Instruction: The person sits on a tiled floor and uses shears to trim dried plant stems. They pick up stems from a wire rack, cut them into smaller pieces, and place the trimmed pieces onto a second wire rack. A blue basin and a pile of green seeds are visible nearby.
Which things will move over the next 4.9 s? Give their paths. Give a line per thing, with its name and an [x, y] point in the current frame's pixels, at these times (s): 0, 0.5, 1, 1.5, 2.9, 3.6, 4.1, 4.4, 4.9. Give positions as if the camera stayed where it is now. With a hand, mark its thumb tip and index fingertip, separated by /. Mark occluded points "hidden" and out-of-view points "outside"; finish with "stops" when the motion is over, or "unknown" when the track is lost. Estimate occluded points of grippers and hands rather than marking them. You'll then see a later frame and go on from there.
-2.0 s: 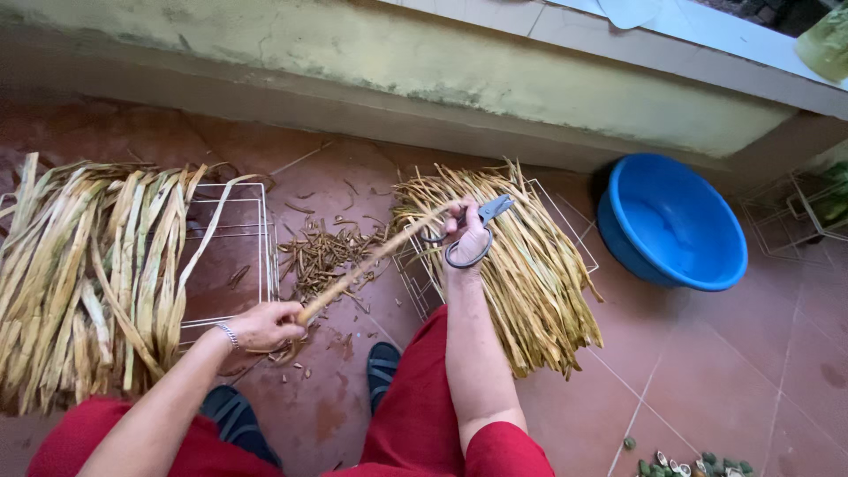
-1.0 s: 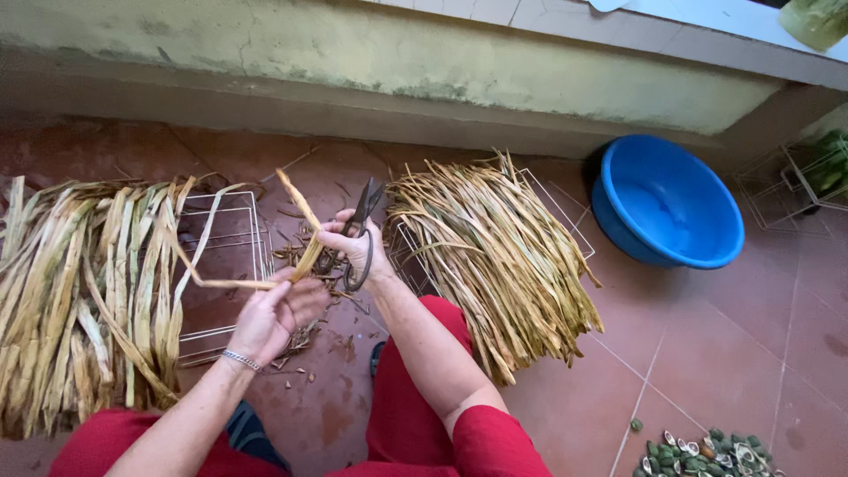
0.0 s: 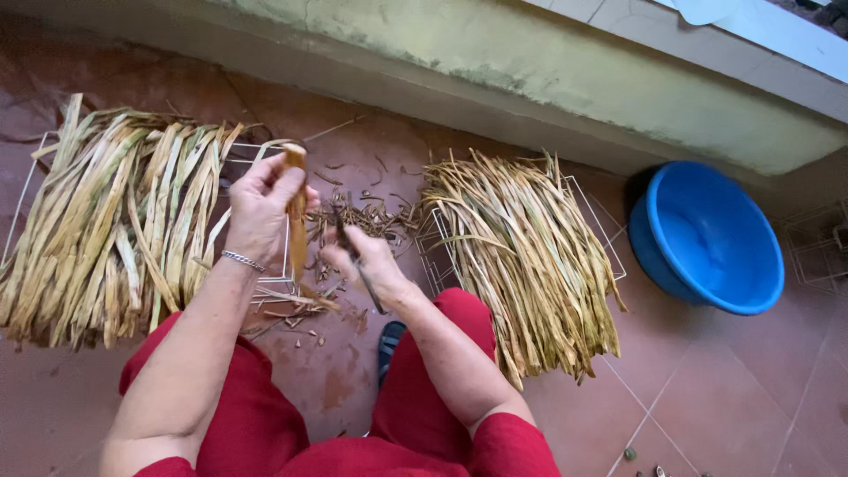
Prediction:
black metal shears: [352, 254] [362, 228] [360, 231] [366, 225] [558, 339] [593, 386] [529, 285] [378, 238] [357, 227]
dried tan stem with flared pale end: [298, 252] [309, 274] [311, 281] [312, 287] [534, 254] hidden hidden hidden hidden
thin curved dried stem: hidden hidden hidden hidden hidden hidden [127, 223] [227, 222] [335, 267]
left hand: [297, 171]/[300, 162] [334, 194]/[334, 189] [332, 196]/[337, 195] [341, 208]/[344, 206] [143, 174]/[136, 165] [151, 254]/[134, 255] [158, 251]/[143, 257] [224, 224]/[221, 222] [303, 244]/[315, 239]
right hand: [327, 248]/[324, 235] [345, 223]/[357, 203] [345, 224]/[362, 229] [353, 219]/[364, 222] [589, 312]/[578, 312] [601, 353]/[588, 352] [526, 265]/[520, 254] [349, 251]/[358, 238] [324, 243]/[336, 229]

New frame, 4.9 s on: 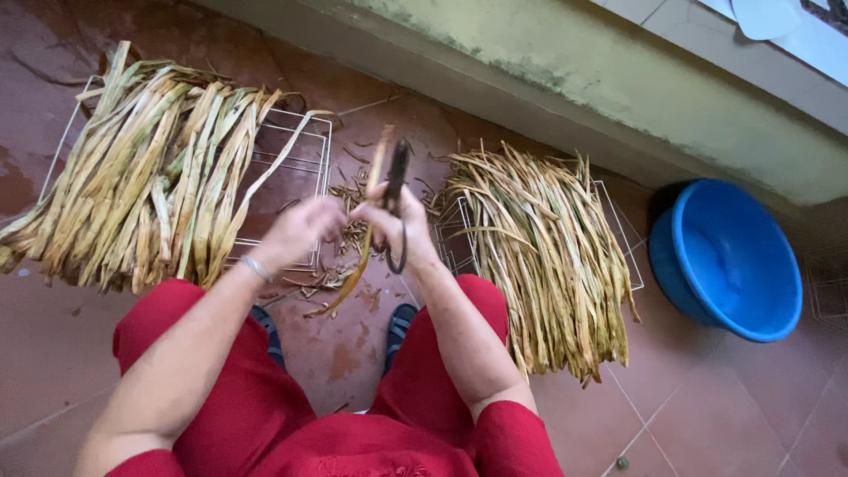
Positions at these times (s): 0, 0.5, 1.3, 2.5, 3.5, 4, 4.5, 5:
black metal shears: [394, 201] [353, 263] [376, 212] [445, 236] [381, 232] [388, 213] [404, 208] [566, 187]
thin curved dried stem: [367, 238] [319, 224] [310, 192] [354, 263] [329, 180] [351, 249] [374, 200] [477, 138]
long pale dried stem with hooked tip: [249, 196] [249, 196] [249, 196] [249, 196] [249, 196] [249, 196] [249, 196] [264, 180]
left hand: [339, 212]/[350, 209] [317, 163]/[322, 158] [337, 187]/[339, 187] [349, 223]/[362, 206] [331, 175]/[338, 168] [360, 192]/[367, 191] [366, 206]/[368, 195] [292, 203]/[285, 192]
right hand: [359, 213]/[372, 200] [332, 261]/[334, 249] [360, 209]/[368, 220] [432, 263]/[429, 260] [370, 231]/[361, 222] [381, 207]/[375, 205] [377, 204]/[379, 200] [559, 172]/[554, 164]

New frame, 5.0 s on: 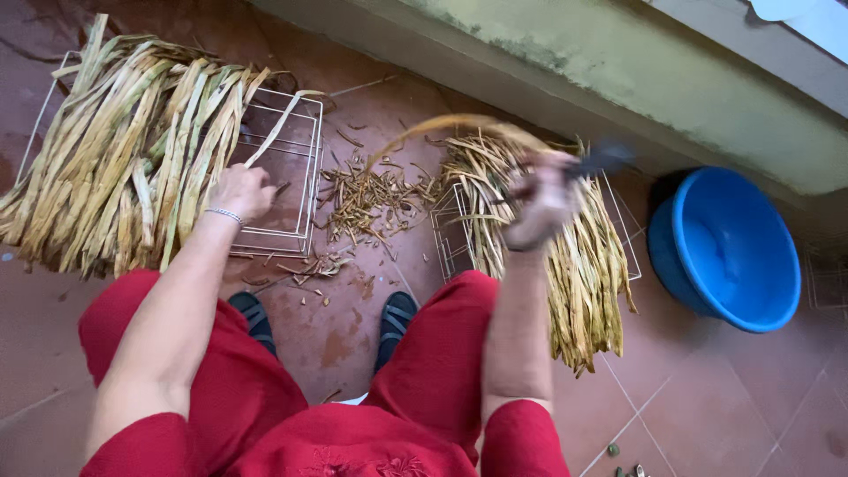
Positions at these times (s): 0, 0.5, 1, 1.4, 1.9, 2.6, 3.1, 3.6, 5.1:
black metal shears: [563, 176] [612, 287] [609, 341] [546, 255] [462, 186] [430, 174] [360, 285] [355, 365] [389, 209]
thin curved dried stem: [470, 122] [565, 218] hidden hidden hidden hidden hidden hidden hidden
long pale dried stem with hooked tip: [249, 164] [252, 171] [309, 159] [349, 192] [364, 201] [335, 203] [293, 211] [254, 193] [298, 137]
left hand: [278, 189]/[271, 177] [261, 209]/[254, 199] [299, 163]/[309, 152] [347, 204]/[352, 198] [370, 215]/[373, 185] [324, 166]/[323, 181] [248, 124]/[262, 128] [193, 95]/[216, 92] [299, 146]/[314, 135]
right hand: [556, 160]/[551, 151] [616, 262]/[617, 265] [607, 314]/[615, 329] [531, 241]/[535, 235] [430, 186]/[448, 166] [403, 172]/[417, 155] [369, 320]/[349, 302] [369, 378]/[355, 374] [355, 220]/[367, 200]

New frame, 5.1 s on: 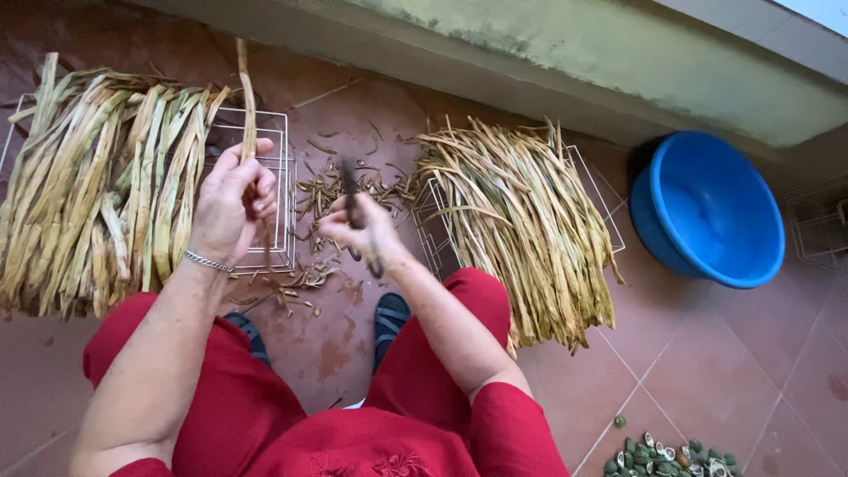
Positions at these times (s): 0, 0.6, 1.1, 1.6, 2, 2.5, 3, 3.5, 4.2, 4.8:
black metal shears: [355, 212] [345, 260] [469, 183] [583, 253] [571, 228] [363, 182] [334, 192] [335, 196] [310, 206] [315, 354]
long pale dried stem with hooked tip: [249, 152] [213, 225] [319, 101] [539, 190] hidden hidden hidden hidden hidden hidden
broad golden dried stem: hidden hidden hidden hidden hidden hidden hidden [45, 182] [242, 183] [201, 243]
left hand: [251, 161]/[266, 148] [7, 120]/[31, 119] [145, 149]/[134, 138] [183, 158]/[174, 146] [53, 161]/[58, 157] [60, 202]/[23, 182] [94, 199]/[39, 179] [88, 210]/[34, 182] [253, 194]/[251, 186] [116, 116]/[145, 113]
right hand: [322, 227]/[332, 206] [323, 279]/[322, 257] [449, 173]/[459, 172] [570, 246]/[587, 249] [547, 224]/[557, 228] [346, 171]/[345, 180] [311, 188]/[316, 196] [313, 196]/[318, 198] [286, 222]/[292, 202] [313, 357]/[305, 349]

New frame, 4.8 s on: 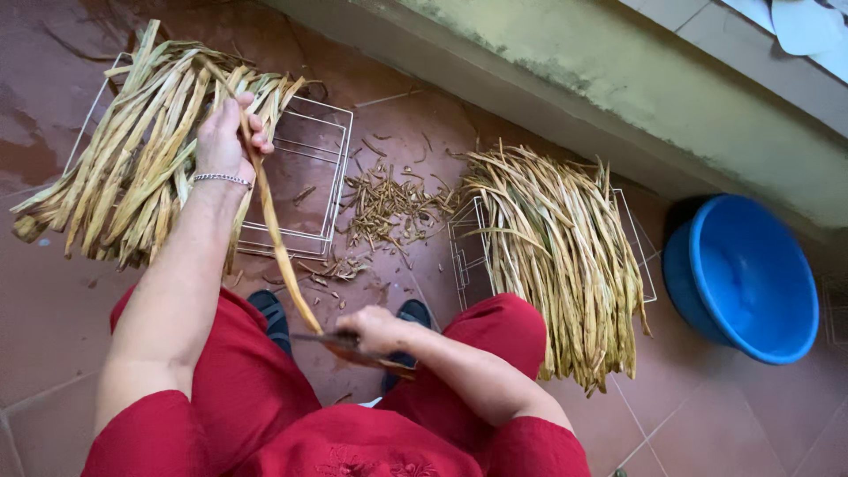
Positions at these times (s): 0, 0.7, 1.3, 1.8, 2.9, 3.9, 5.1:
black metal shears: [347, 344] [355, 274] [422, 204] [440, 198] [493, 197] [422, 205] [416, 211]
broad golden dried stem: [270, 219] [290, 213] [302, 223] [343, 239] [328, 134] [392, 206] [365, 228]
left hand: [227, 91]/[250, 92] [292, 118]/[296, 110] [348, 175]/[352, 168] [390, 202]/[397, 200] [311, 123]/[314, 121] [374, 142]/[394, 129] [392, 163]/[394, 164]
right hand: [345, 347]/[338, 338] [346, 292]/[343, 271] [422, 202]/[410, 196] [410, 193]/[421, 180] [482, 180]/[474, 179] [391, 215]/[399, 197] [407, 198]/[403, 187]

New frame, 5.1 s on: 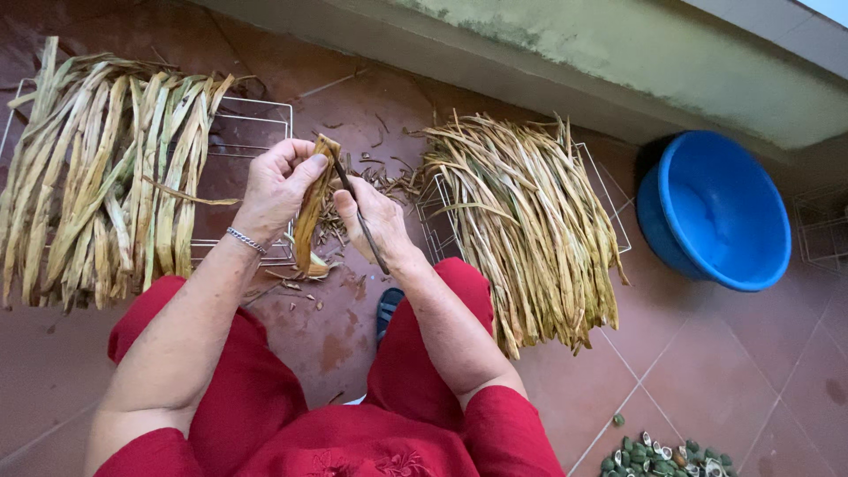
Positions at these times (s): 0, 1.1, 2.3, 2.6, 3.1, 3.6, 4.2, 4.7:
black metal shears: [355, 205] [360, 191] [606, 326] [586, 351] [522, 344] [506, 304] [363, 217] [315, 219]
broad golden dried stem: [305, 232] [334, 227] [583, 236] hidden hidden hidden hidden hidden
long yellow dried stem: hidden hidden hidden hidden hidden hidden [177, 196] [232, 170]
left hand: [321, 159]/[324, 158] [332, 170]/[338, 166] [274, 163]/[272, 154] [164, 131]/[168, 121] [125, 186]/[121, 190] [139, 199]/[129, 196] [201, 206]/[198, 214] [269, 210]/[262, 193]
right hand: [339, 195]/[339, 182] [333, 194]/[338, 181] [639, 311]/[622, 307] [634, 357]/[607, 333] [558, 337]/[535, 325] [530, 288]/[505, 280] [343, 215]/[339, 204] [292, 242]/[298, 219]

